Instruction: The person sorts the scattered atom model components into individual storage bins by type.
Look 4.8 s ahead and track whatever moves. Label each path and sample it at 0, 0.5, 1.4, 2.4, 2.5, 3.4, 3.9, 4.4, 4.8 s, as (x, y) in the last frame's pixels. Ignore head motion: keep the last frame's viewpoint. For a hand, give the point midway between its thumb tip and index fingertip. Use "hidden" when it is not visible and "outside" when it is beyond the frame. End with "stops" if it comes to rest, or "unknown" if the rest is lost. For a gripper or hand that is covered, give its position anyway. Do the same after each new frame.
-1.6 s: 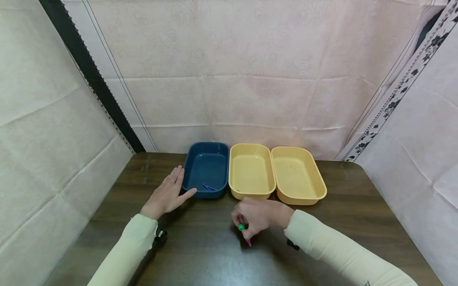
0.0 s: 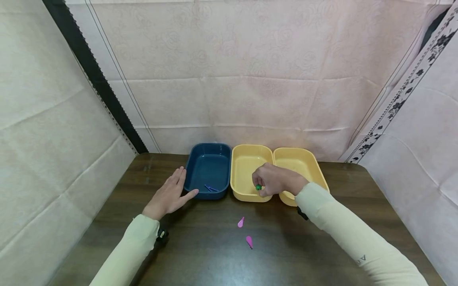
small green atom ball: (258, 188) (270, 191) stops
pink teardrop orbital piece: (249, 241) (249, 241) (249, 241) (249, 244) (249, 243) (266, 221) (289, 198) (301, 186) (303, 185)
right hand: (257, 191) (258, 181) (258, 221) (252, 245) (253, 245) (271, 224) (294, 200) (307, 189) (308, 187)

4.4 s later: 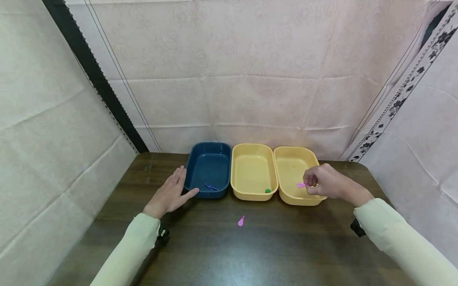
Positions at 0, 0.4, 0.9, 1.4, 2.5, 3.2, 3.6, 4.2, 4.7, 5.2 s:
pink teardrop orbital piece: (241, 222) (241, 222) (241, 222) (241, 222) (241, 222) (241, 222) (243, 224) (252, 220) (270, 213) (291, 196)
right hand: (307, 188) (308, 186) (302, 183) (287, 190) (245, 216) (239, 223) (244, 225) (255, 221) (274, 214) (294, 198)

